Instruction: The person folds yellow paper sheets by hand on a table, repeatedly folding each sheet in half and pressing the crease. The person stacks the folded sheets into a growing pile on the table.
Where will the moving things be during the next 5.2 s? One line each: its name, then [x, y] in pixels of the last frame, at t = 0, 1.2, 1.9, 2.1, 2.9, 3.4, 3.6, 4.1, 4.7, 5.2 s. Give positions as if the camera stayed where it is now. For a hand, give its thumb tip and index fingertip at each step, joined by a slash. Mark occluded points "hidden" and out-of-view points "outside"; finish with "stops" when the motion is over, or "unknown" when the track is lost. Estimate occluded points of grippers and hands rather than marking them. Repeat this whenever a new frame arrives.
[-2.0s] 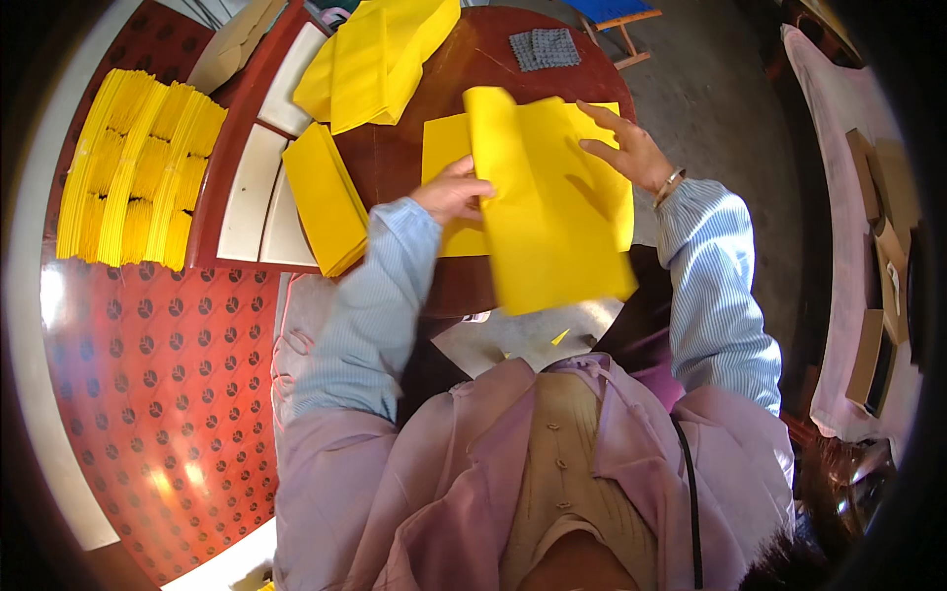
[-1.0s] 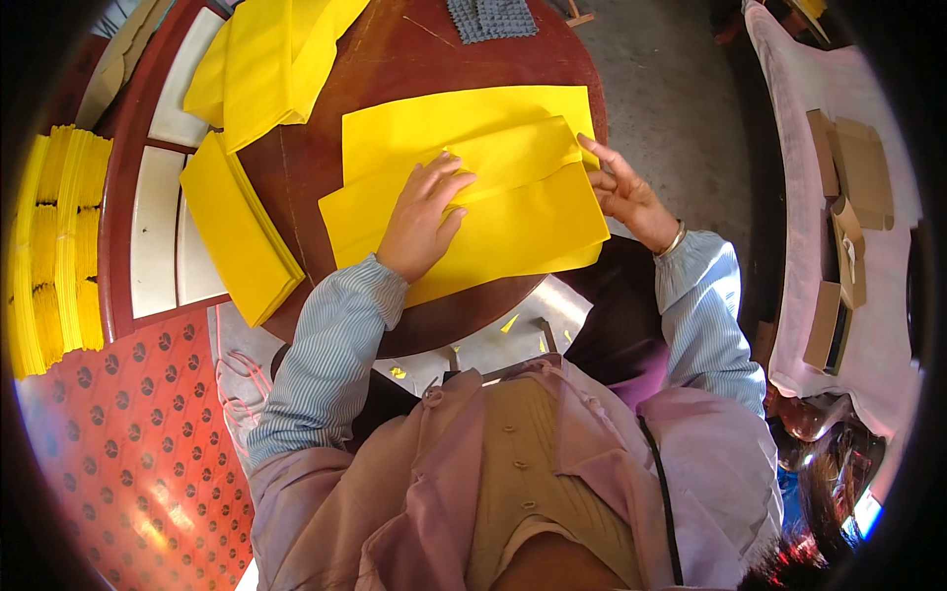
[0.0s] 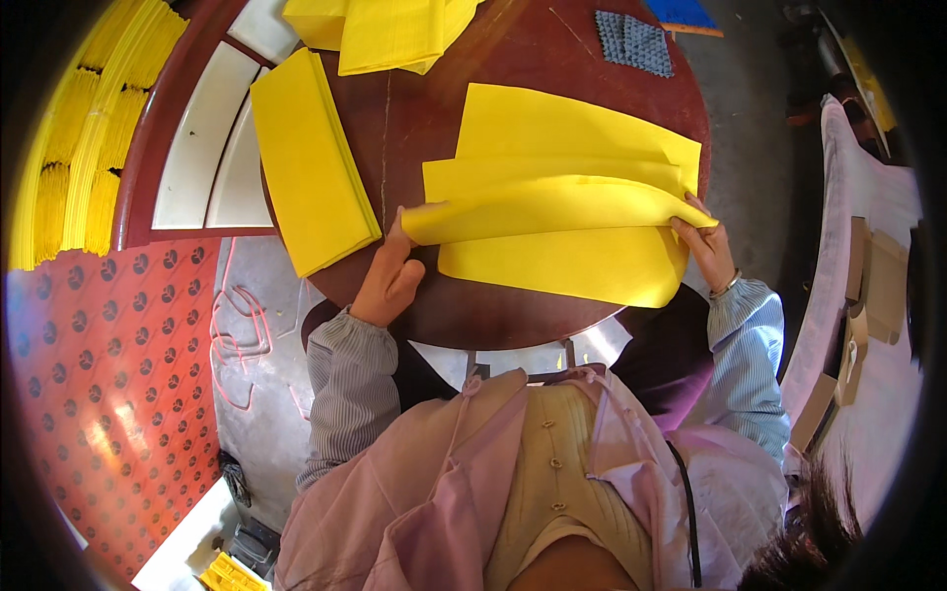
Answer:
left hand: [443, 257]/[447, 218] [446, 222]/[406, 188] [468, 216]/[480, 179] [509, 218]/[503, 166] [543, 205]/[524, 153] [523, 204]/[526, 179] [517, 207]/[501, 208] [519, 201]/[532, 192] [494, 212]/[494, 196] [511, 213]/[526, 197]
right hand: [675, 225]/[670, 203] [669, 223]/[672, 203] [665, 225]/[658, 206] [662, 224]/[656, 205] [640, 199]/[660, 163] [577, 204]/[572, 179] [589, 212]/[589, 199] [574, 209]/[560, 188] [634, 231]/[634, 223] [602, 214]/[591, 193]

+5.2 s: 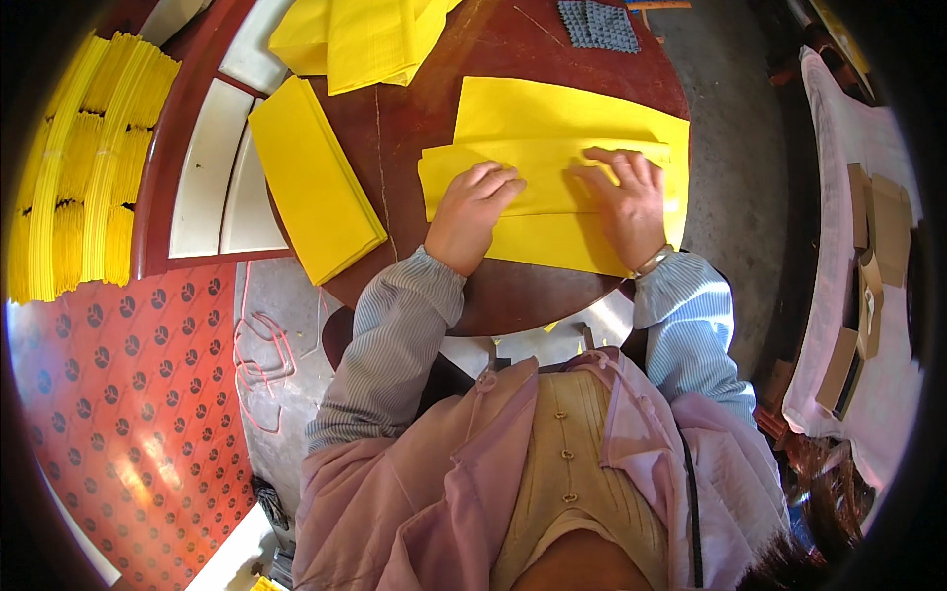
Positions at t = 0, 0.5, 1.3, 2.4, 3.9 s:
left hand: [504, 202]/[516, 185] [475, 234]/[492, 219] [507, 209]/[527, 196] [502, 223]/[498, 210] [495, 224]/[495, 204]
right hand: [591, 192]/[577, 173] [582, 219]/[576, 203] [563, 207]/[556, 190] [547, 219]/[539, 200] [561, 241]/[556, 215]

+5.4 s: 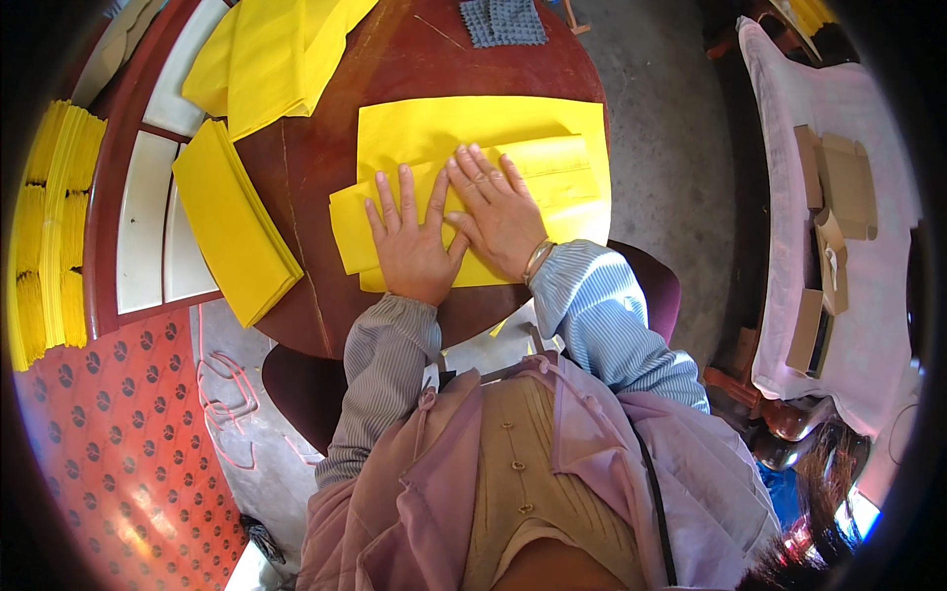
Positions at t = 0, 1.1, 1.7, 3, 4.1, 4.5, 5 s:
folded yellow paper bundle: [466, 197] [461, 193] [418, 255] [248, 203] [247, 212] [228, 224] [228, 224]
flat stack of yellow paper sheets: [482, 129] [482, 129] [482, 129] [482, 129] [482, 129] [462, 190] [456, 174]
left hand: [469, 227]/[444, 173] [439, 254]/[427, 238] [387, 269]/[387, 242] [221, 188]/[224, 187] [260, 172]/[223, 147] [431, 269]/[404, 207] [429, 207]/[404, 159]
right hand: [451, 220]/[454, 166] [551, 137]/[549, 129] [546, 276]/[520, 248] [286, 242]/[285, 229] [451, 171]/[447, 176] [505, 27]/[512, 7] [570, 73]/[586, 55]

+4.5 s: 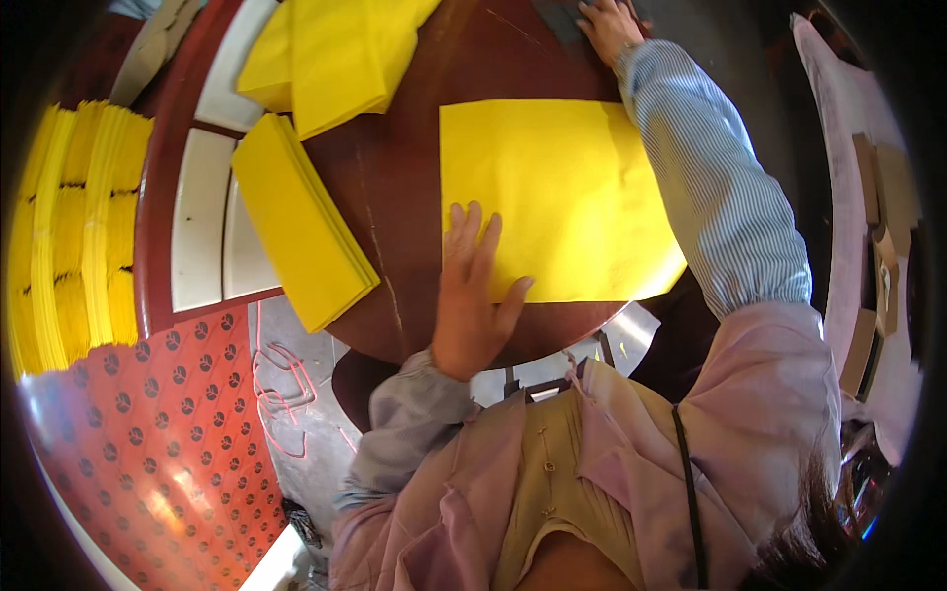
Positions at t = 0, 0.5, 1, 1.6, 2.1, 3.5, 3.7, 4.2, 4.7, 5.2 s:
flat stack of yellow paper sheets: [555, 199] [548, 184] [551, 183] [544, 186] [540, 184] stops
left hand: [523, 281]/[499, 217] [517, 214]/[491, 163] [509, 201]/[518, 167] [569, 253]/[582, 247] [590, 263]/[586, 251] [593, 256]/[583, 246] stops
right hand: [579, 25]/[584, 4] [658, 80]/[671, 61] [657, 282]/[655, 266] [629, 270]/[621, 261] [626, 261]/[632, 247] [625, 261]/[629, 241] [626, 266]/[628, 254] [623, 258]/[624, 244] [624, 260]/[627, 251] [623, 264]/[626, 254]

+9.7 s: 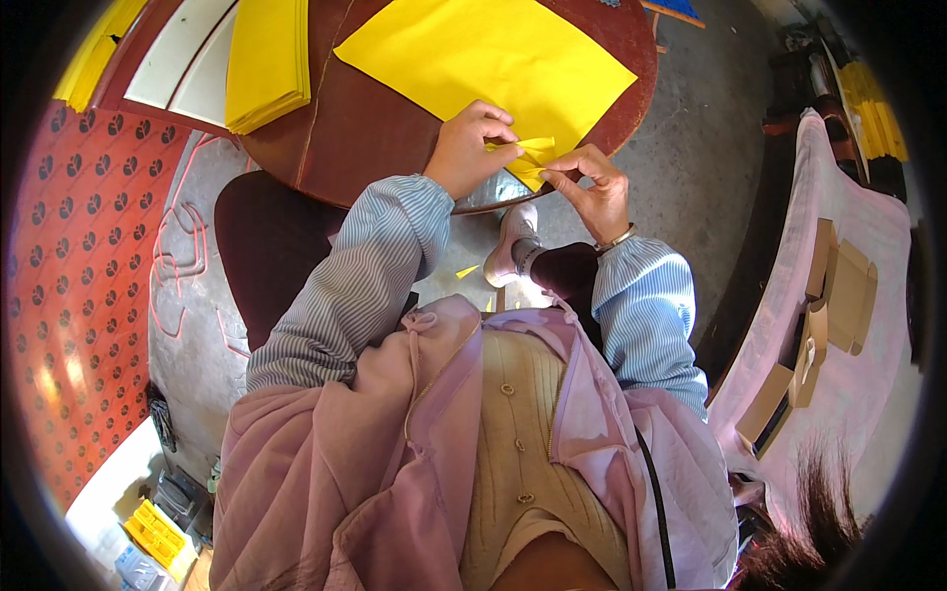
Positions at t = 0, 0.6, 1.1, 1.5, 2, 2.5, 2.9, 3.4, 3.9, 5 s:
left hand: [516, 152]/[510, 141] [515, 151]/[512, 141] [509, 156]/[513, 144] [522, 168]/[519, 155] [525, 178]/[522, 166] [522, 163]/[513, 152] [518, 149]/[510, 139] [512, 149]/[508, 140] [512, 158]/[510, 142] [515, 149]/[510, 135]
right hand: [546, 175]/[549, 166] [545, 174]/[546, 163] [544, 171]/[550, 164] [574, 142]/[574, 136] outside [605, 59]/[603, 52] [548, 185]/[547, 169] [550, 167]/[550, 158] [545, 165]/[552, 157] [542, 169]/[551, 156]

